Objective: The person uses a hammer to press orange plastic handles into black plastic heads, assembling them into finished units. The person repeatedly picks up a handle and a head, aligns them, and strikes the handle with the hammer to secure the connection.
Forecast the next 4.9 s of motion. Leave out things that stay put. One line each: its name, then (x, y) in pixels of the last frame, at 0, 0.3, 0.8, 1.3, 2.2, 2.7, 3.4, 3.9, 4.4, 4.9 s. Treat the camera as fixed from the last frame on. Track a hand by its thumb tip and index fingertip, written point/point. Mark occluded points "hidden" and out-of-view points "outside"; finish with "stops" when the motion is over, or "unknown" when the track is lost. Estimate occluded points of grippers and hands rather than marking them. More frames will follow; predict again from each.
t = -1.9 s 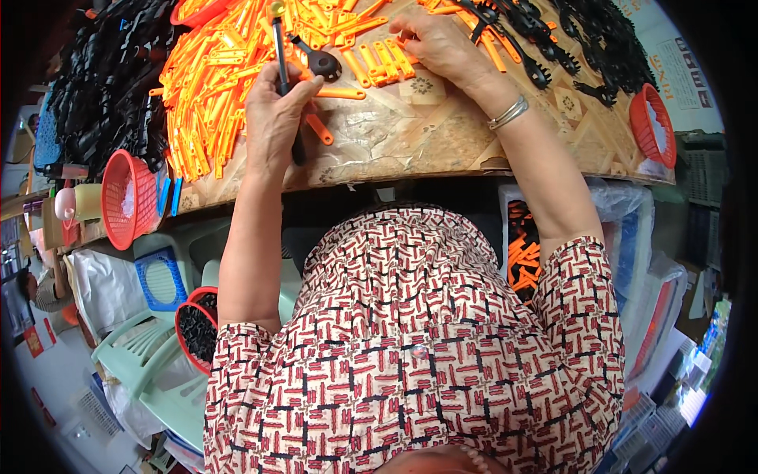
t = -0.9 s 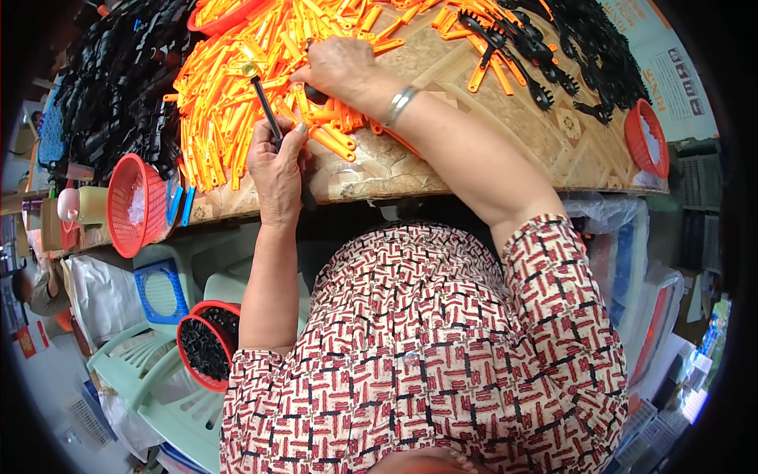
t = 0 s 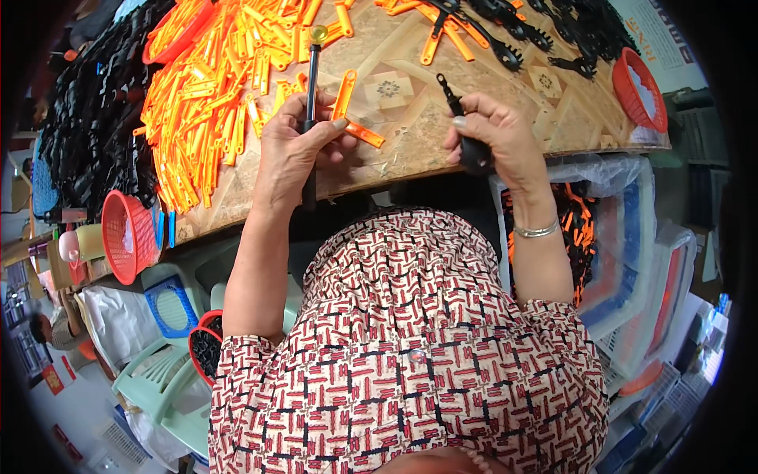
small mallet hammer: (311, 101) (322, 104) (356, 101) (355, 94) (298, 59) (305, 53) (308, 86) (347, 123) (360, 133) (366, 143)
black plastic utensil head: (467, 130) (457, 153) (470, 140) (454, 149) (418, 133) (417, 90) (406, 103) (389, 152) (393, 165) (390, 170)
orange plastic handle half: (343, 95) (363, 98) (337, 61) (337, 61) hidden hidden hidden hidden hidden hidden
orange plastic handle half: (362, 134) (362, 134) (365, 133) (386, 119) (371, 82) stops
orange plastic handle half: hidden hidden hidden hidden (334, 105) (328, 93) (342, 92) (350, 151) (361, 160) (364, 165)
left hand: (342, 118)/(332, 104) (349, 118)/(344, 110) (346, 127)/(344, 111) (378, 122)/(373, 108) (319, 84)/(297, 79) (326, 77)/(314, 72) (340, 103)/(334, 102) (334, 159)/(322, 143) (348, 164)/(332, 157) (347, 172)/(334, 176)
right hand: (458, 118)/(449, 112) (449, 138)/(436, 130) (465, 127)/(452, 118) (446, 134)/(431, 129) (418, 132)/(401, 121) (385, 85)/(379, 71) (380, 103)/(375, 110) (377, 176)/(380, 180) (385, 195)/(383, 181) (391, 183)/(395, 167)

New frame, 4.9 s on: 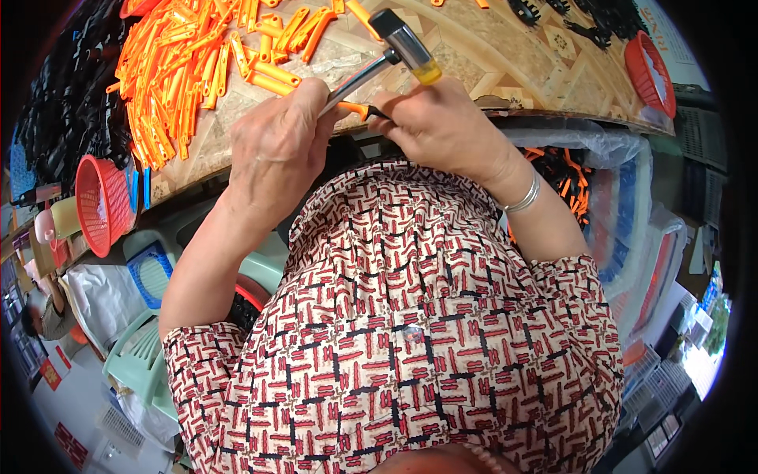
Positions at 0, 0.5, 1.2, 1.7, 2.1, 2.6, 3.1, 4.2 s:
small mallet hammer: (355, 82) (407, 89) (398, 22) (390, 48) (390, 43) (366, 40) (386, 78) (335, 65)
black plastic utensil head: (381, 115) (453, 157) (451, 159) (441, 170) (441, 169) (452, 169) (452, 168) (572, 185)
orange plastic handle half: (361, 17) (361, 17) (380, 32) (422, 76) (418, 90) (425, 87) (427, 90) (544, 156)
orange plastic handle half: (352, 109) (398, 119) (417, 91) (417, 100) (414, 97) (422, 91) (425, 92) (542, 159)
left hand: (332, 114)/(317, 117) (382, 119)/(384, 93) (366, 38)/(372, 22) (423, 60)/(415, 56) (416, 67)/(402, 63) (384, 64)/(380, 53) (357, 112)/(368, 77) (308, 93)/(311, 67)
right hand: (381, 129)/(386, 112) (449, 136)/(427, 148) (448, 145)/(444, 134) (437, 145)/(427, 140) (428, 132)/(418, 145) (437, 115)/(430, 151) (437, 113)/(430, 146) (563, 176)/(563, 181)

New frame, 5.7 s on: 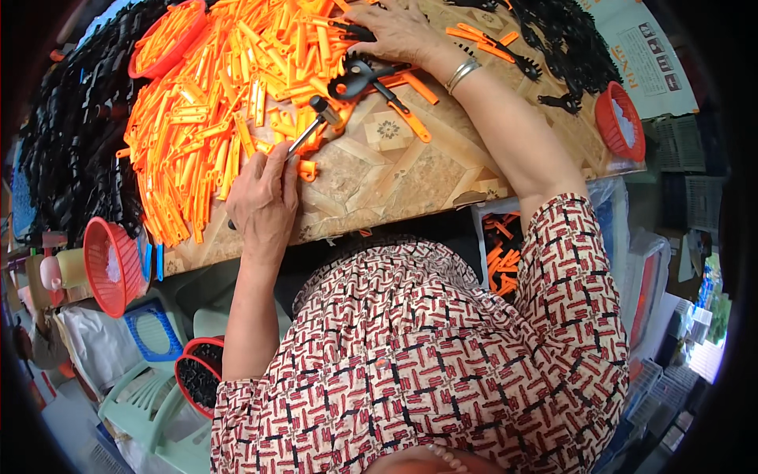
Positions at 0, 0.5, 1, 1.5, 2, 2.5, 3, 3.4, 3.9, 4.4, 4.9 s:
small mallet hammer: (301, 139) (290, 134) (245, 136) (279, 131) (308, 146) (221, 137) (322, 115) (334, 128) (385, 161) (400, 167) (346, 165)
black pasta server with orange handle: (377, 75) (377, 75) (383, 97) (411, 188) (404, 199) (424, 202) (406, 220) (400, 211) (406, 215) (408, 214) (403, 208)
orange plastic handle half: hidden hidden hidden hidden hidden hidden hidden (368, 152) (387, 191) (392, 193) (388, 180)
left hand: (293, 158)/(287, 145) (285, 151)/(277, 143) (259, 155)/(252, 148) (275, 151)/(272, 139) (317, 170)/(316, 155) (227, 154)/(216, 133) (319, 125)/(309, 116) (341, 153)/(343, 147) (375, 180)/(373, 168) (381, 180)/(381, 162) (333, 201)/(341, 168)
right hand: (358, 47)/(354, 9) (434, 20)/outside (380, 66)/(386, 65) (406, 187)/(393, 165) (401, 206)/(388, 205) (407, 210)/(399, 192) (395, 230)/(386, 226) (400, 210)/(387, 232) (405, 211)/(399, 234) (404, 204)/(402, 233) (402, 202)/(400, 229)

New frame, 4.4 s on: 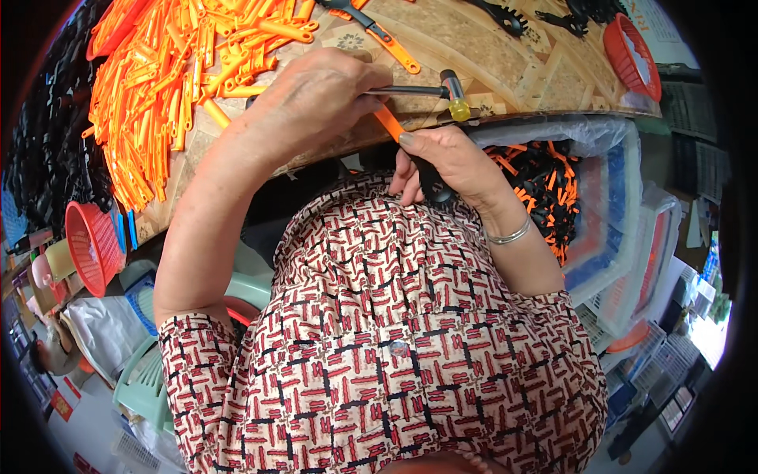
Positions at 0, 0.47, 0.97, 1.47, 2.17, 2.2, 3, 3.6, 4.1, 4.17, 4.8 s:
small mallet hammer: (397, 90) (322, 89) (352, 119) (347, 114) (265, 96) (267, 98) (271, 97) (182, 14) outside outside (265, 49)
black pasta server with orange handle: (373, 26) (373, 26) (373, 26) (373, 26) (373, 26) (373, 26) (454, 62) (447, 63) (442, 63) (443, 63) (462, 73)
orange plastic handle half: (388, 122) (382, 106) (382, 107) (386, 107) hidden hidden hidden hidden hidden hidden hidden
left hand: (373, 106)/(371, 85) (308, 135)/(316, 92) (310, 150)/(328, 116) (309, 147)/(325, 113) (261, 135)/(268, 113) (266, 133)/(273, 113) (270, 126)/(262, 121) (201, 23)/(196, 28) (291, 1)/outside (286, 4)/outside (289, 81)/(282, 73)
right hand: (403, 135)/(403, 170) (401, 132)/(400, 165) (395, 135)/(397, 158) (397, 141)/(399, 163) (488, 48)/(463, 29) (469, 36)/(431, 13) (442, 44)/(428, 19) (435, 86)/(433, 90) (430, 87)/(430, 90) (430, 86)/(430, 89) (450, 87)/(445, 89)

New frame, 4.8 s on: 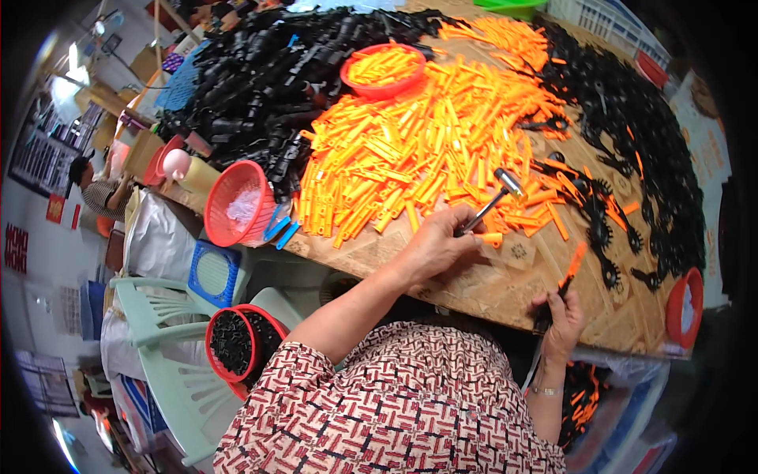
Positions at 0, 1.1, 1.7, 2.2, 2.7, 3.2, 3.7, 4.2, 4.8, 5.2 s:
small mallet hammer: (482, 213) (525, 259) (531, 288) (495, 275) (497, 288) (443, 227) (456, 231) (491, 230) (475, 221) (484, 239)
black pasta server with orange handle: (564, 287) (506, 310) (508, 317) (509, 309) (510, 309) (575, 371) hidden hidden hidden hidden
orange plastic handle half: (487, 238) (506, 287) (509, 300) (510, 283) (510, 289) (557, 361) hidden hidden hidden hidden
orange plastic handle half: hidden (554, 212) (554, 212) (554, 212) (554, 212) (554, 212) (557, 206) (511, 262) (502, 240) (499, 278)
black pasta server with orange handle: hidden hidden hidden hidden hidden hidden hidden (609, 211) (605, 207) (523, 307)
left hand: (483, 242)/(481, 234) (509, 278)/(512, 266) (510, 290)/(521, 283) (463, 285)/(489, 265) (471, 298)/(495, 283) (445, 250)/(450, 232) (461, 254)/(463, 235) (497, 251)/(494, 249) (488, 241)/(486, 234) (489, 260)/(484, 261)
right hand: (553, 292)/(550, 292) (507, 313)/(494, 322) (510, 307)/(497, 324) (512, 303)/(498, 319) (510, 307)/(498, 318) (593, 366)/(600, 367) (561, 210)/(568, 210) (518, 259)/(524, 250) (615, 171)/(610, 160) (524, 316)/(523, 293)

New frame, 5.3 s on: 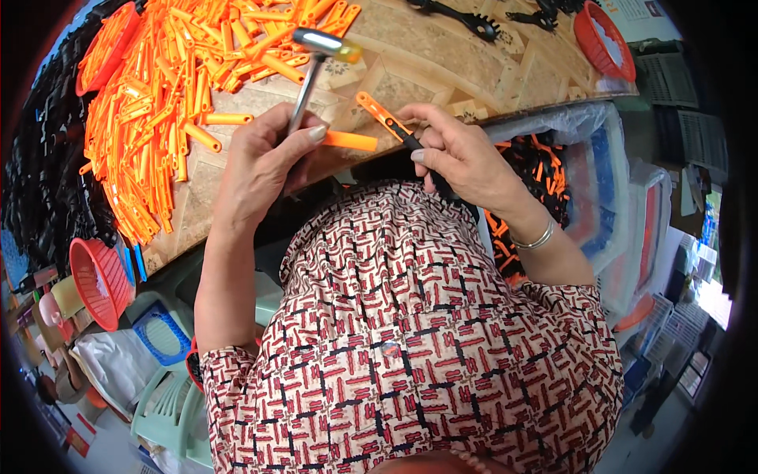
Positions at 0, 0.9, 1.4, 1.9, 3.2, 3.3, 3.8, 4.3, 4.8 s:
small mallet hammer: (301, 104) (373, 99) (376, 104) (324, 147) (237, 139) (233, 135) (271, 43) (234, 49) (325, 19)
orange plastic handle half: (347, 140) (376, 140) (371, 143) (364, 135) hidden hidden hidden hidden hidden
black pasta server with orange handle: (411, 141) (404, 165) (402, 165) (391, 161) hidden hidden hidden hidden hidden
black pasta server with orange handle: hidden hidden hidden hidden outside outside outside (421, 55) (422, 122)
left hand: (322, 125)/(320, 129) (363, 121)/(351, 111) (360, 126)/(348, 112) (298, 191)/(298, 151) (256, 167)/(248, 145) (255, 162)/(250, 142) (291, 66)/(276, 52) (252, 68)/(241, 50) (314, 43)/(299, 39)
right hand: (419, 153)/(398, 124) (391, 149)/(380, 138) (389, 145)/(383, 137) (386, 151)/(388, 142) outside outside outside (425, 59)/(413, 56) (430, 142)/(436, 134)

